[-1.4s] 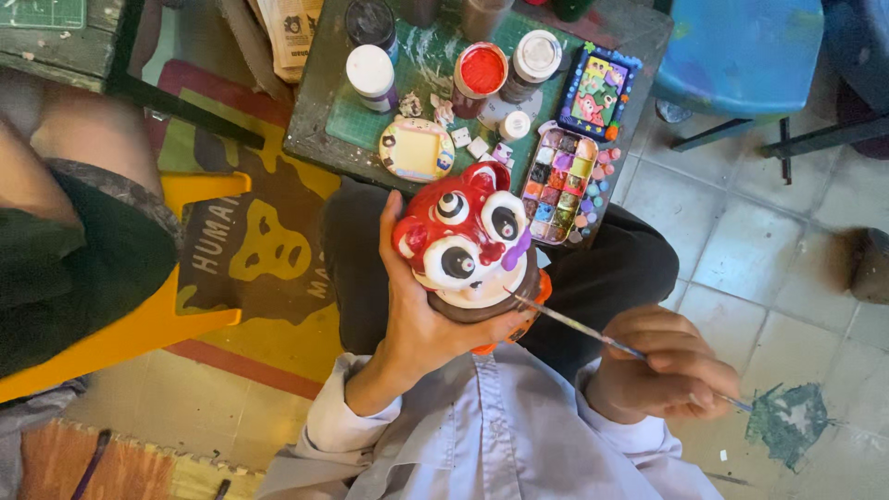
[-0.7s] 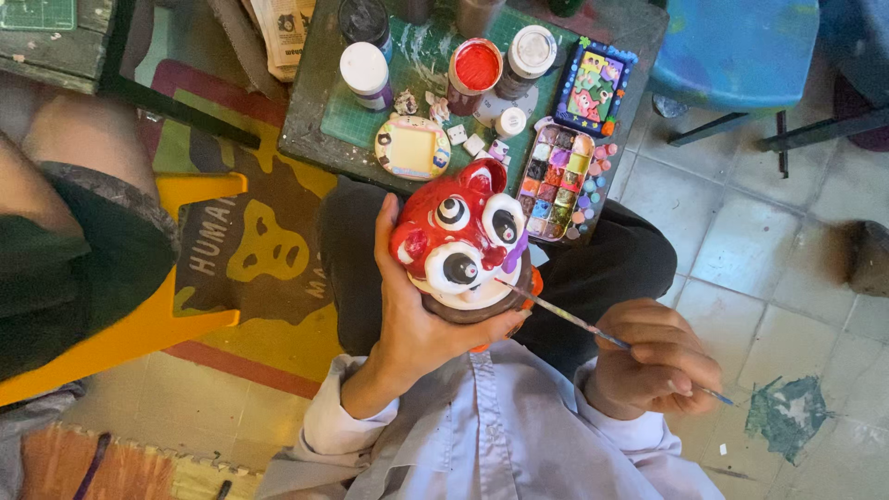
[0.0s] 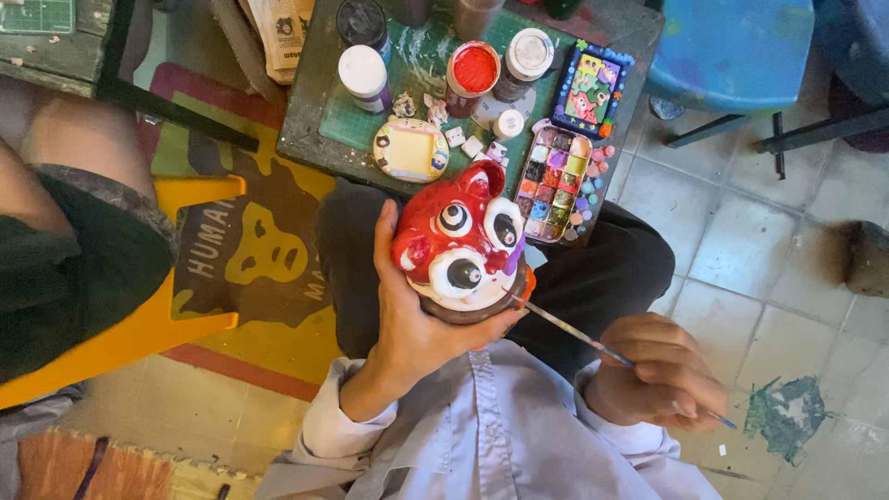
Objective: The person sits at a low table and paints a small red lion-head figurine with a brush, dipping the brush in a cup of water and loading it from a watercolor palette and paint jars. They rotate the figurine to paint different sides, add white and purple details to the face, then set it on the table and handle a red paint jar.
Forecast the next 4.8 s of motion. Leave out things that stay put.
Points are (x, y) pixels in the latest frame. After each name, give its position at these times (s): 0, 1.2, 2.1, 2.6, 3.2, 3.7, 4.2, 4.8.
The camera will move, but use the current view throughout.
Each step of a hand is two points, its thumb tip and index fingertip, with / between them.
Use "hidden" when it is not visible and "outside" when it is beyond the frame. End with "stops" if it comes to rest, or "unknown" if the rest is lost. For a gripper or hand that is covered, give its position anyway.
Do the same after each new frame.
left hand: (514, 319)/(389, 206) (514, 317)/(394, 216) (517, 320)/(416, 196) stops
right hand: (685, 409)/(658, 366) (657, 453)/(635, 380) (659, 445)/(636, 377) (643, 431)/(622, 368) stops

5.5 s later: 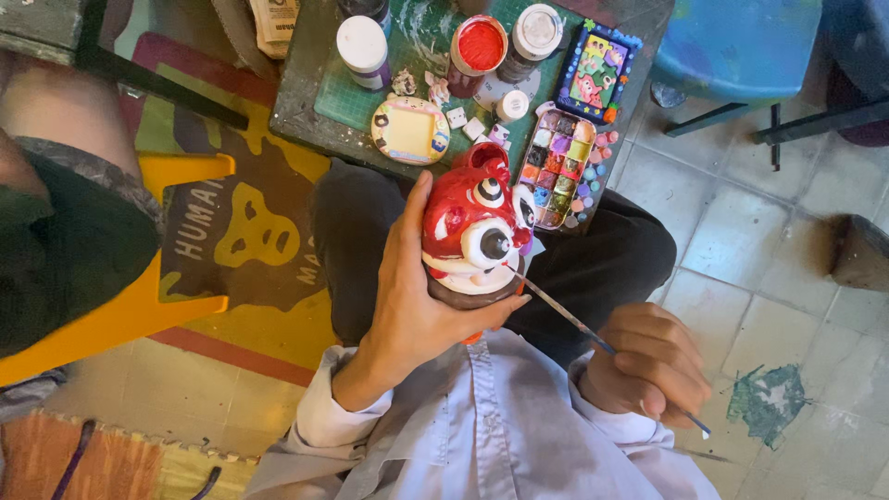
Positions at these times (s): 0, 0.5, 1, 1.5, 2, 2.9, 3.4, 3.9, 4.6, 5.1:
red lion-head figurine: (475, 246) (475, 246) (474, 246) (473, 246) (474, 245) (480, 264) (491, 295) stops
thin blue-handled paintbrush: (606, 346) (605, 347) (605, 344) (605, 344) (606, 345) (680, 356) (660, 358) (639, 351) stops
left hand: (518, 300)/(415, 177) (516, 299)/(413, 177) (515, 301)/(415, 176) (516, 301)/(415, 175) (514, 300)/(413, 175) (503, 324)/(455, 170) (510, 355)/(483, 209) (512, 352)/(475, 204) (515, 345)/(474, 199) (515, 343)/(469, 201)
right hand: (653, 413)/(628, 352) (648, 411)/(626, 353) (648, 411)/(624, 351) (651, 406)/(629, 349) (649, 404)/(623, 349) (782, 425)/(729, 366) (706, 400)/(677, 357) (670, 387)/(662, 346) (662, 387)/(655, 342) (664, 379)/(656, 344)

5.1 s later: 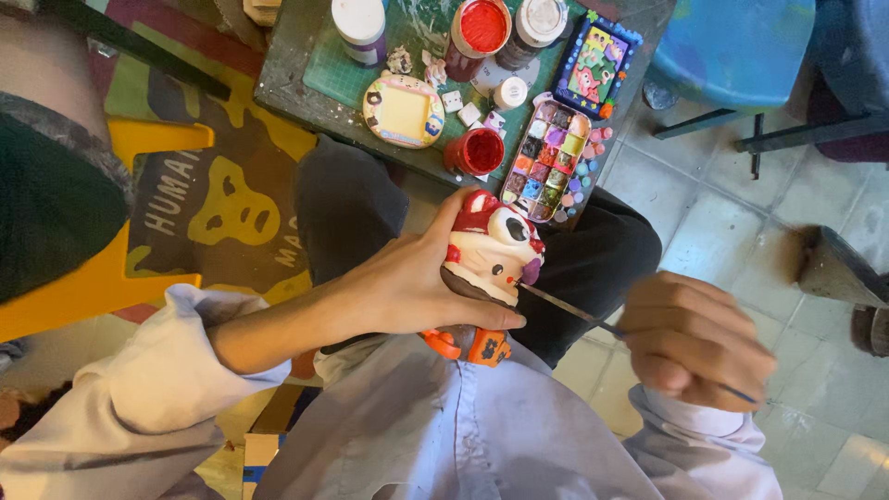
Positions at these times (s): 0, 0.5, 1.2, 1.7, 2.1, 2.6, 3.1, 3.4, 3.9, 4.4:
thin blue-handled paintbrush: (633, 340) (602, 370) (587, 377) (587, 380) (619, 383) (610, 363) (608, 363) (608, 361) stops
right hand: (660, 367)/(648, 334) (573, 447)/(611, 362) (552, 449)/(602, 370) (555, 454)/(603, 377) (620, 385)/(620, 367) (614, 383)/(620, 359) (611, 425)/(618, 356) (618, 410)/(621, 353) (614, 418)/(612, 353) (608, 410)/(611, 353)

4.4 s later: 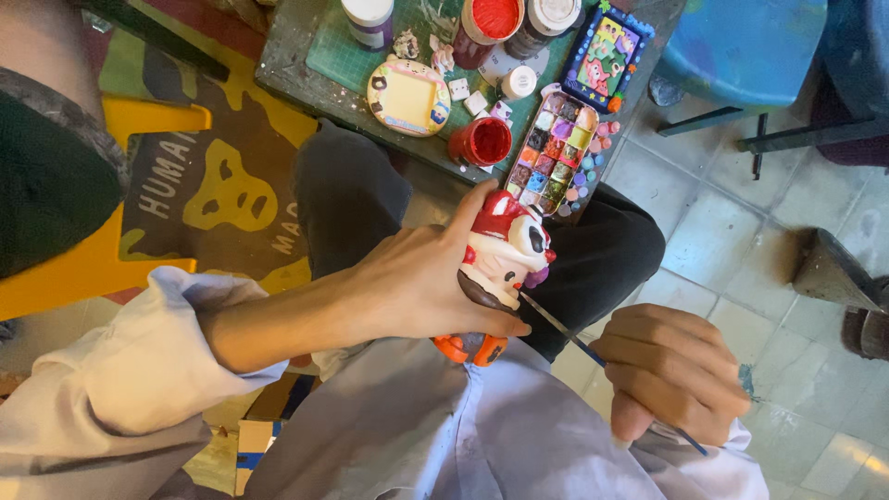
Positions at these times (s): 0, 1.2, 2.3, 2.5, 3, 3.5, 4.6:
red lion-head figurine: (499, 274) (489, 265) (457, 227) (457, 228) (454, 229) (453, 224) (427, 250)
thin blue-handled paintbrush: (611, 369) (675, 364) (556, 341) (554, 343) (550, 341) (573, 332) (505, 143)
left hand: (516, 334)/(482, 177) (502, 325)/(458, 183) (488, 290)/(476, 236) (487, 289)/(474, 236) (482, 292)/(473, 241) (478, 287)/(459, 226) (418, 290)/(420, 227)
right hand: (619, 424)/(620, 363) (783, 455)/(725, 386) (552, 378)/(557, 339) (552, 385)/(553, 338) (544, 372)/(546, 331) (613, 366)/(588, 336) (499, 151)/(507, 138)

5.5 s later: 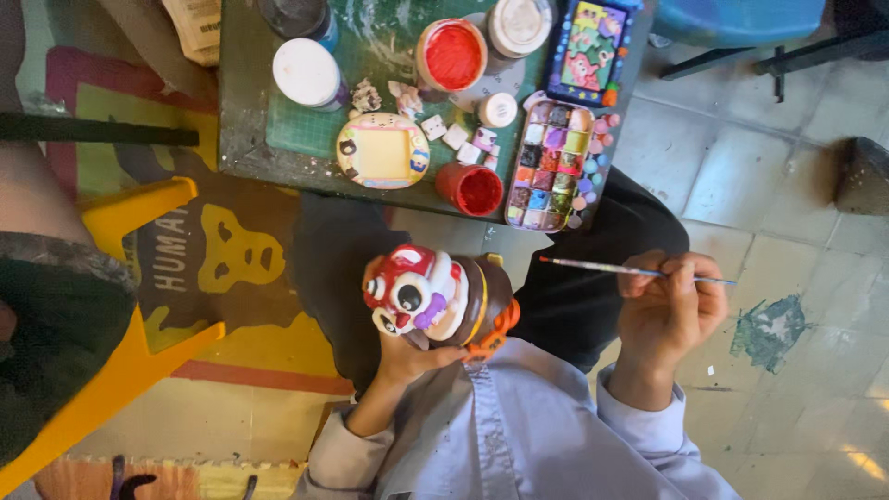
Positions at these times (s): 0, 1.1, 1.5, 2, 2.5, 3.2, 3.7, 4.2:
red lion-head figurine: (440, 299) (471, 298) (470, 298) (478, 306) (456, 302) (461, 305) (455, 297) (488, 302)
thin blue-handled paintbrush: (636, 271) (620, 438) (614, 433) (663, 443) outside (406, 483) (423, 492) (765, 371)
left hand: (457, 355)/(418, 275) (507, 362)/(470, 293) (506, 359)/(468, 293) (518, 364)/(413, 282) (487, 343)/(427, 271) (486, 345)/(430, 275) (475, 343)/(434, 270) (476, 360)/(460, 261)
right hand: (688, 272)/(665, 272) (635, 443)/(619, 425) (633, 439)/(616, 425) (669, 455)/(639, 421) outside outside outside (851, 396)/(754, 363)

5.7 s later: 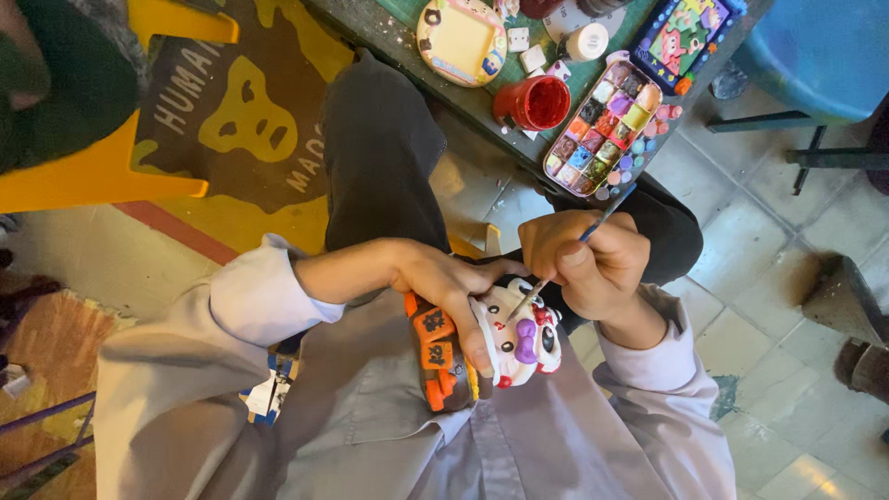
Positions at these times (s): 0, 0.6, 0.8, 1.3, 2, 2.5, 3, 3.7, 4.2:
thin blue-handled paintbrush: (567, 256) (565, 256) (558, 257) (564, 257) (634, 389) (625, 388) (622, 391) (618, 405) (610, 406)
left hand: (477, 365)/(522, 289) (478, 365)/(517, 295) (479, 367)/(515, 293) (480, 366)/(517, 289) (488, 411)/(505, 252) stops
right hand: (577, 252)/(551, 265) (562, 256)/(544, 268) (559, 256)/(541, 267) (567, 249)/(549, 263) (639, 425)/(607, 372) (631, 435)/(601, 371) (623, 433)/(594, 372) (620, 463)/(589, 384) (606, 464)/(580, 383)

